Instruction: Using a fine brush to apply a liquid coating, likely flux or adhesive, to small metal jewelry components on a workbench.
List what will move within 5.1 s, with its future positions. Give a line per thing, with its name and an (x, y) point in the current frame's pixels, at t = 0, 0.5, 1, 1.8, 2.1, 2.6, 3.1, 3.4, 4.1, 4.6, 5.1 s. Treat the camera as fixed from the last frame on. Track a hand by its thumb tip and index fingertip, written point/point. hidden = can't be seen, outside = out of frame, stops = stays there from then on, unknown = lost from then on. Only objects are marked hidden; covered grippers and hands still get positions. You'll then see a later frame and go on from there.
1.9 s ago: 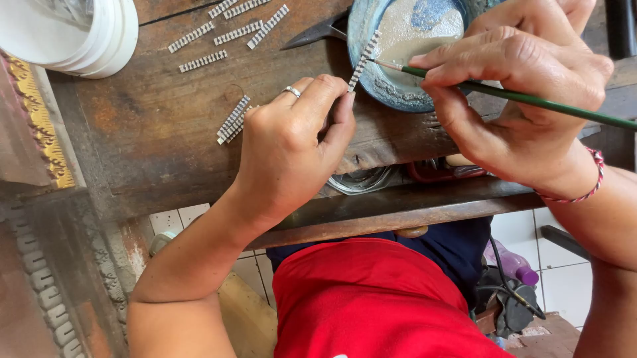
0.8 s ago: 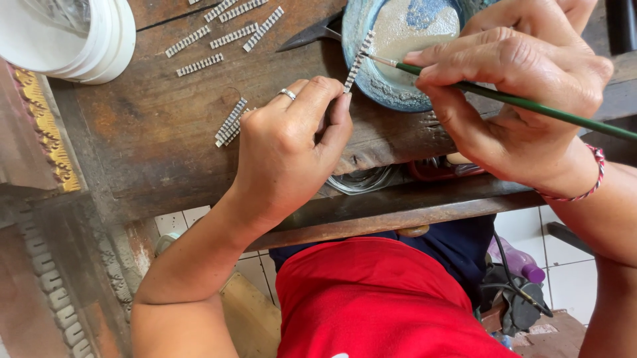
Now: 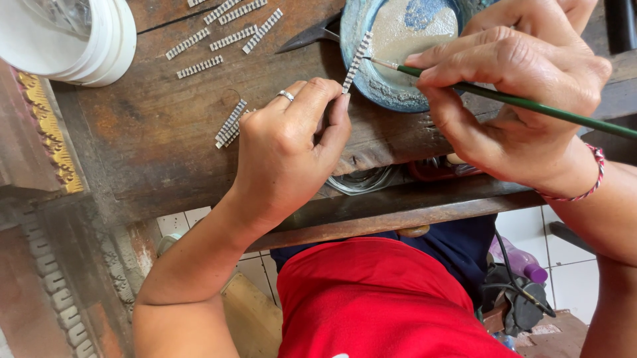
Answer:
fine green-handled brush: (508, 98) (508, 100) (509, 98) (511, 120) (511, 129) (517, 118) (507, 120) (516, 100) outside (533, 71) (512, 115)
left hand: (333, 93)/(337, 99) (334, 94)/(337, 101) (335, 94)/(338, 98) (330, 93)/(329, 102) (326, 92)/(327, 102) (323, 93)/(323, 100) (319, 93)/(322, 101) (322, 92)/(323, 102) (328, 91)/(331, 97) (326, 92)/(327, 100) (324, 94)/(325, 102)

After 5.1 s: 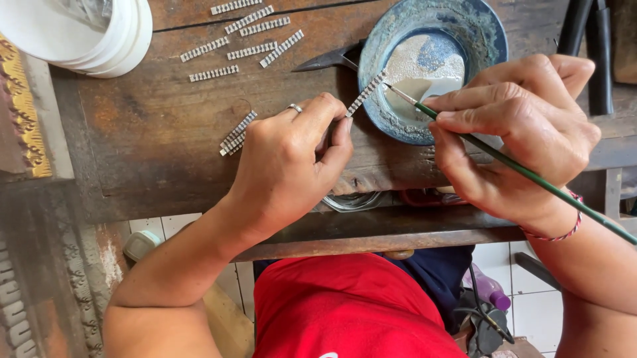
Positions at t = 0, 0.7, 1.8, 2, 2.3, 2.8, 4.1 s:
fine green-handled brush: (513, 164) (507, 164) (488, 180) (488, 179) (484, 183) (479, 182) (478, 187)
right hand: (440, 110)/(448, 125) (436, 114)/(441, 126) (423, 138)/(425, 142) (424, 137)/(425, 141) (424, 152)/(420, 149) (421, 145)/(414, 146) (420, 148)/(413, 148)

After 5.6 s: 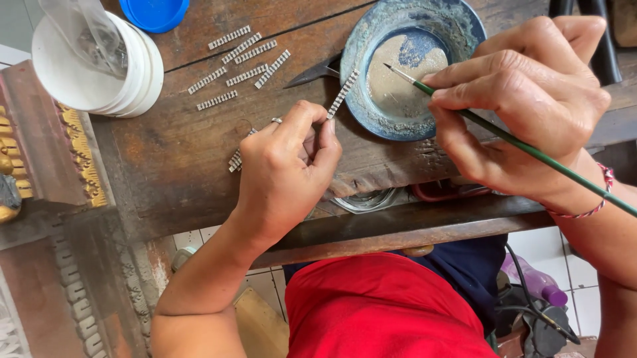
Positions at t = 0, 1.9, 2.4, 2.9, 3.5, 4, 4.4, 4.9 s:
fine green-handled brush: (518, 144) hidden (558, 89) (537, 99) (540, 86) (529, 78) (530, 88) (533, 116)
small silver link strip: (342, 94) (344, 92) (211, 71) (212, 122) (224, 110) stops
small silver link strip: (237, 160) (237, 160) (237, 160) (237, 160) (237, 160) (237, 160) (286, 127) (294, 97)
left hand: (324, 123)/(324, 130) (315, 120)/(316, 125) (174, 113)/(191, 122) (178, 135)/(187, 139) (189, 130)/(183, 133) (225, 169)/(218, 161) (271, 135)/(267, 137) (272, 99)/(277, 118)

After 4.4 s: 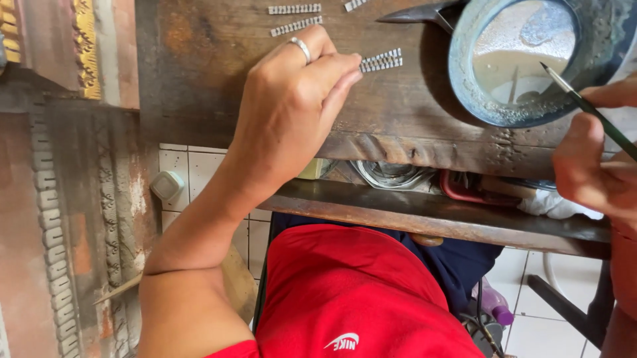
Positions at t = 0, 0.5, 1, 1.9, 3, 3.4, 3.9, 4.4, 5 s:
fine green-handled brush: (620, 112) outside outside outside outside outside outside (592, 110) (583, 120)
small silver link strip: (376, 62) (435, 18) (568, 67) (549, 74) (539, 70) (483, 65) (467, 65) (508, 92) (501, 100)
left hand: (354, 66)/(351, 66) (402, 14)/(400, 40) (527, 66)/(513, 82) (504, 78)/(519, 69) (494, 74)/(501, 64) (438, 78)/(442, 77) (427, 78)/(429, 81) (458, 97)/(471, 83) (460, 106)/(472, 104)

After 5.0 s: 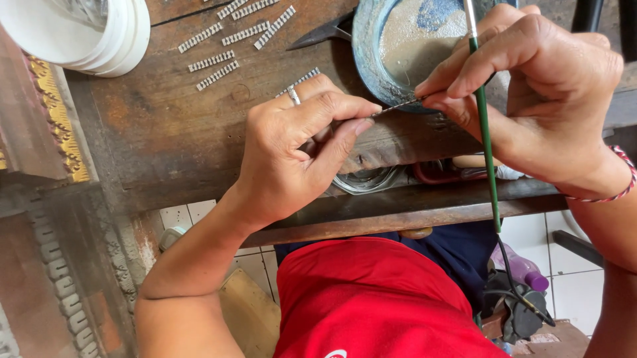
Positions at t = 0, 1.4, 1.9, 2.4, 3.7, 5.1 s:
fine green-handled brush: (481, 101) (481, 105) (574, 23) outside hidden hidden
small silver link strip: (397, 105) (399, 101) (357, 75) (358, 77) (358, 79) (353, 74)
left hand: (366, 119)/(374, 115) (344, 111)/(363, 100) (327, 96)/(328, 102) (325, 97)/(328, 101) (328, 101)/(329, 99) (320, 96)/(322, 99)
right hand: (433, 91)/(465, 90) (427, 89)/(463, 85) (543, 20)/outside outside/(523, 22) unknown

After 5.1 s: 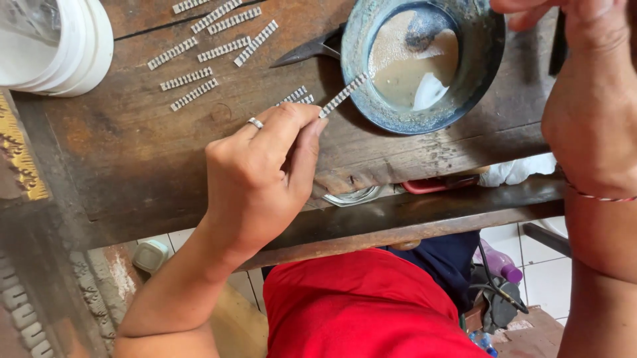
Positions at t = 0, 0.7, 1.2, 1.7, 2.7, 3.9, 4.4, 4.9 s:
fine green-handled brush: hidden (553, 6) (532, 28) (545, 24) (609, 47) (443, 208) (426, 203) (421, 207)
small silver link strip: (344, 94) (347, 96) (349, 98) (350, 99) (353, 102) (348, 106) stops
left hand: (310, 118)/(312, 121) (312, 117)/(316, 122) (315, 120)/(320, 119) (316, 121)/(321, 123) (322, 125)/(324, 124) (322, 128)/(321, 117) (325, 128)/(323, 117) (328, 128)/(325, 120)

